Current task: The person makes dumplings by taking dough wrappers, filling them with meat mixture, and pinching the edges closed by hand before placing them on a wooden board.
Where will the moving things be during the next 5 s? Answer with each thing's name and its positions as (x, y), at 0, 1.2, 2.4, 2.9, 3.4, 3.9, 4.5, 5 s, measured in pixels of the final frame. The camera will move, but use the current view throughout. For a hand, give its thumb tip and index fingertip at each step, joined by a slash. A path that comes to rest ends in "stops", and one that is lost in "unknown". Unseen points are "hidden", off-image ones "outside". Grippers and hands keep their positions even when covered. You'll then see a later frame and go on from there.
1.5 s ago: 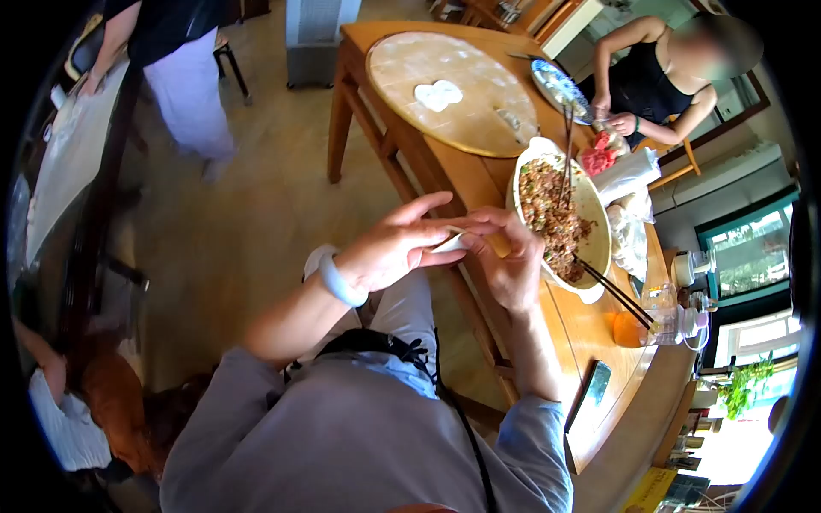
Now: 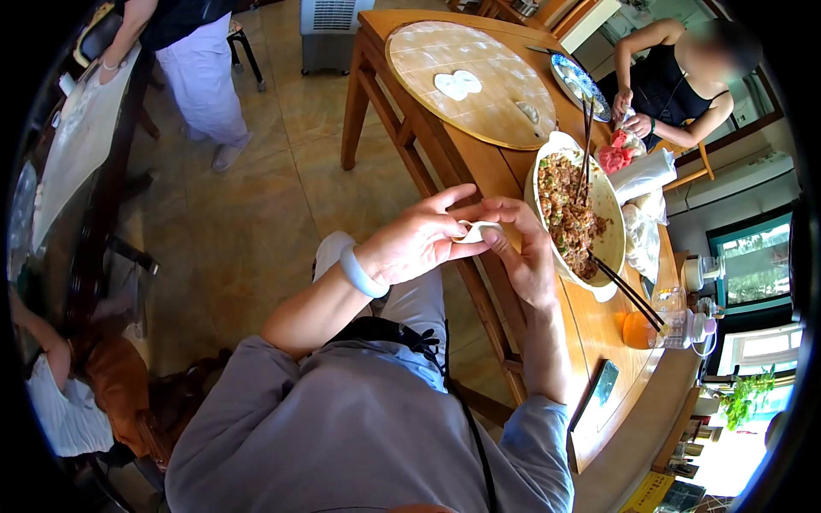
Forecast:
white dough dumpling: (476, 231) (484, 220) (507, 244) (496, 253) (498, 256) (492, 227) (489, 217) (490, 211)
left hand: (464, 222)/(481, 194) (494, 227)/(488, 173) (481, 238)/(503, 224) (477, 231)/(501, 234) (482, 232)/(500, 237) (484, 214)/(502, 225) (467, 193)/(495, 202) (467, 189)/(499, 199)
right hand: (489, 229)/(489, 216) (497, 217)/(490, 210) (471, 253)/(515, 183) (482, 242)/(507, 192) (484, 247)/(498, 194) (490, 226)/(499, 178) (475, 244)/(525, 162) (500, 214)/(511, 172)

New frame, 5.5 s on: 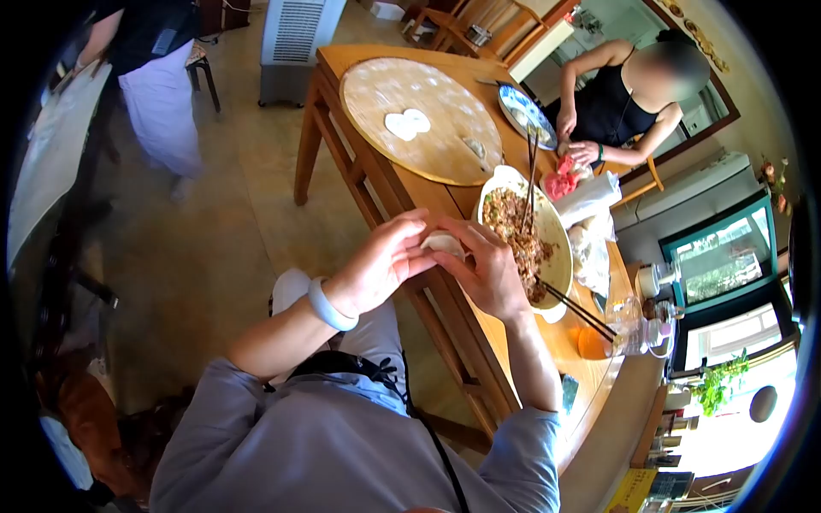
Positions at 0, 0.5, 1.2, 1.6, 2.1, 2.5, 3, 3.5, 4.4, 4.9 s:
white dough dumpling: (441, 244) (434, 254) (429, 246) (423, 242) (424, 241) (420, 241) (416, 225) (466, 142) hidden hidden
left hand: (414, 221)/(436, 215) (440, 245)/(439, 201) (398, 201)/(452, 220) (392, 206)/(445, 223) (397, 207)/(443, 222) (394, 209)/(442, 222) (384, 198)/(426, 212) (320, 204)/(353, 208) (337, 199)/(364, 206) (337, 191)/(369, 194)
right hand: (444, 255)/(446, 221) (445, 253)/(430, 238) (435, 256)/(428, 230) (448, 252)/(451, 241) (442, 249)/(445, 241) (440, 252)/(440, 242) (418, 238)/(409, 225) (463, 148)/(464, 143) (407, 128)/(419, 118) (406, 128)/(418, 117)

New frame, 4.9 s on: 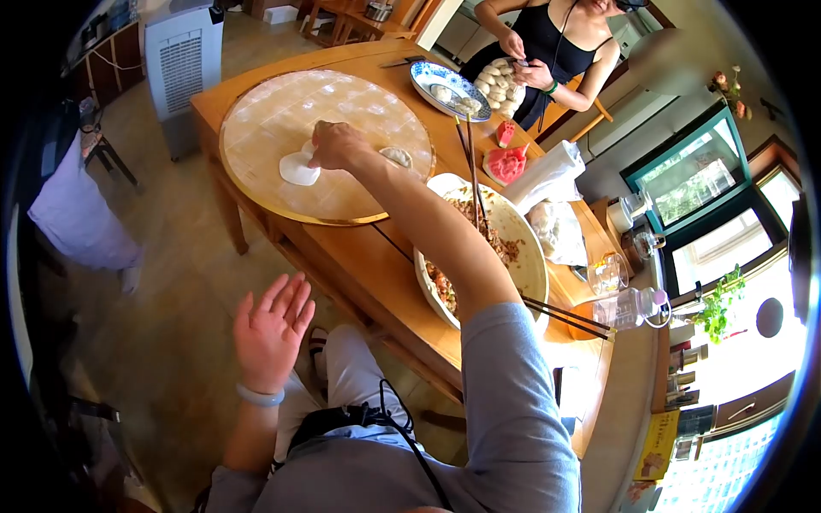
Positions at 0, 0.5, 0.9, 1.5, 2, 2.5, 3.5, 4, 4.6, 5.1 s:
round dough wrapper: (299, 168) (299, 168) (300, 171) (299, 170) (288, 151) (301, 286) (363, 376) (387, 344) (440, 324) (454, 322)
pair of dark chopsticks: (563, 317) (563, 317) (563, 317) (563, 317) (563, 317) (563, 317) (575, 315) (607, 318) (583, 284) (587, 303)
left hand: (249, 294)/(286, 278) (216, 289)/(258, 262) (134, 355)/(175, 294) (126, 431)/(175, 432) (91, 376)/(106, 355) (261, 268)/(304, 249) (343, 357)/(364, 330) (366, 329)/(381, 297) (408, 301)/(433, 281) (422, 304)/(442, 281)
right hand: (308, 165)/(318, 144) (309, 164)/(299, 147) (304, 160)/(299, 145) (300, 153)/(297, 150) (300, 132)/(301, 130) (305, 247)/(300, 241) (573, 303)/(571, 291) (594, 295)/(585, 295) (569, 268)/(562, 265) (580, 285)/(570, 288)

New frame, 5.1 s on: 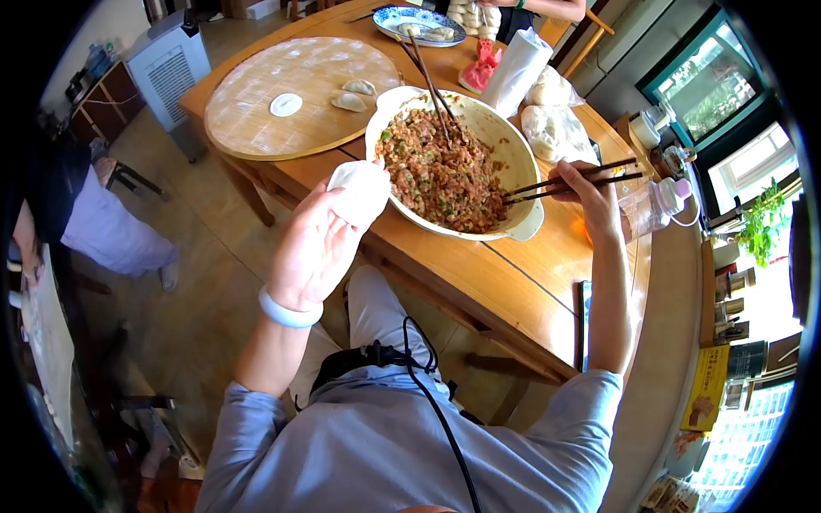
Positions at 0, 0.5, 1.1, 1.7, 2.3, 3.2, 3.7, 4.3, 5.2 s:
round dough wrapper: (359, 191) (381, 172) (386, 178) (395, 181) (408, 178) (438, 193) (439, 195) (430, 193) (433, 190)
pair of dark chopsticks: (572, 181) (573, 192) (574, 197) (565, 204) (569, 192) (544, 188) (539, 181) (572, 180) (575, 179)
left hand: (339, 186)/(365, 164) (357, 168)/(377, 152) (363, 170)/(383, 156) (371, 172)/(394, 162) (385, 167)/(408, 160) (415, 178)/(443, 173) (415, 181)/(445, 174) (405, 180)/(431, 171) (409, 174)/(432, 167)
right hand: (564, 165)/(556, 173) (587, 175)/(573, 180) (584, 182)/(571, 183) (572, 190)/(556, 188) (589, 181)/(572, 177) (570, 166)/(551, 171) (576, 162)/(554, 167) (600, 163)/(584, 167) (605, 167)/(585, 163)

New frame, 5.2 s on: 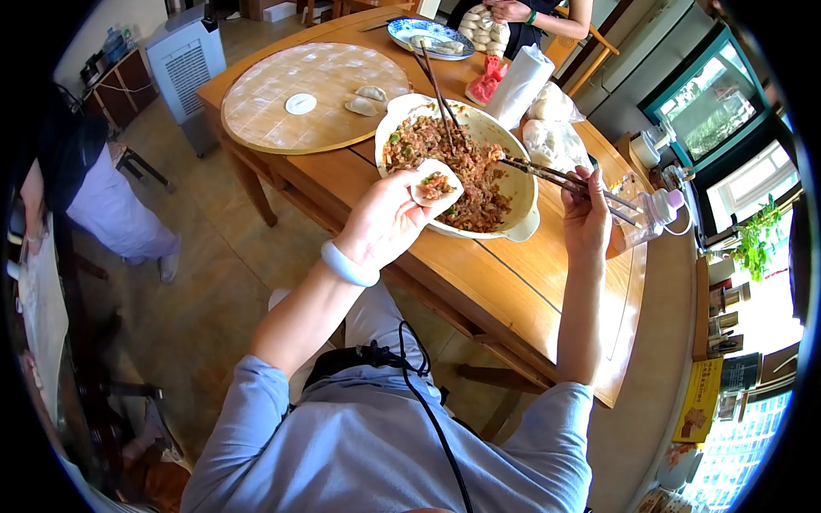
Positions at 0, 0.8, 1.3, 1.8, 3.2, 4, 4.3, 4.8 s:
round dough wrapper: (436, 186) (445, 192) (436, 190) (443, 194) (442, 197) (439, 201) stops
pair of dark chopsticks: (570, 185) (544, 190) (574, 190) (543, 210) (541, 197) (522, 203) (530, 194) (540, 199)
left hand: (415, 170)/(436, 165) (424, 176)/(450, 173) (414, 176)/(440, 173) stops
right hand: (598, 174)/(579, 170) (573, 173)/(555, 172) (594, 172)/(579, 172) (577, 203)/(560, 195) (583, 183)/(566, 182) (562, 180)/(545, 181) (568, 172)/(550, 176) (578, 176)/(561, 181)

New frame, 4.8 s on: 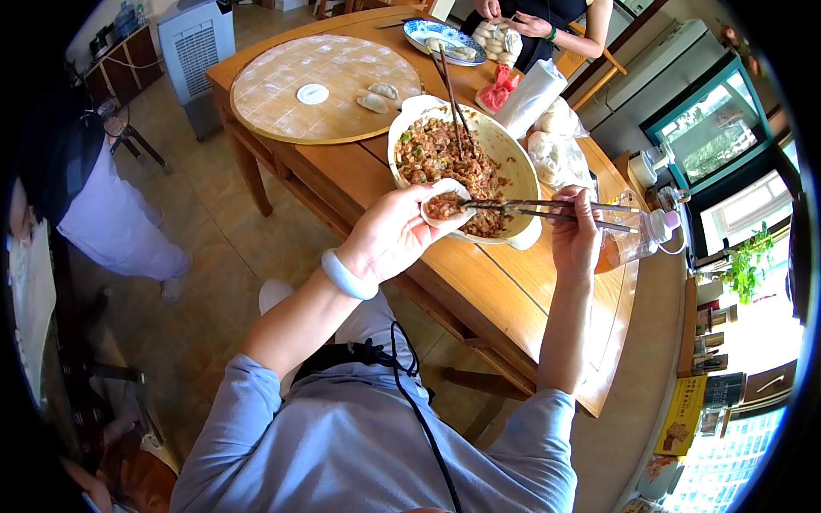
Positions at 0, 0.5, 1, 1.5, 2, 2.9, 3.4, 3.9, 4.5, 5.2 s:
round dough wrapper: (446, 205) (444, 206) (441, 205) (439, 204) (433, 220) (374, 256) (363, 250) (362, 256) (377, 244) (366, 248)
pair of dark chopsticks: (549, 210) (536, 216) (533, 211) (563, 220) (551, 235) stops
left hand: (429, 184)/(455, 181) (426, 184)/(451, 184) (422, 184)/(449, 183) (420, 187)/(446, 186) (409, 198)/(442, 195) (360, 245)/(393, 228) (338, 233)/(378, 226) (342, 232)/(383, 228) (343, 228)/(376, 204) (394, 247)/(364, 173)
right hand: (585, 191)/(568, 194) (566, 205)/(551, 197) (571, 197)/(555, 194) (558, 201)/(552, 205) (497, 278)/(509, 273) (397, 246)/(391, 232) (393, 247)/(383, 232) (379, 249)/(375, 239) (389, 236)/(383, 222) (373, 238)/(366, 227)

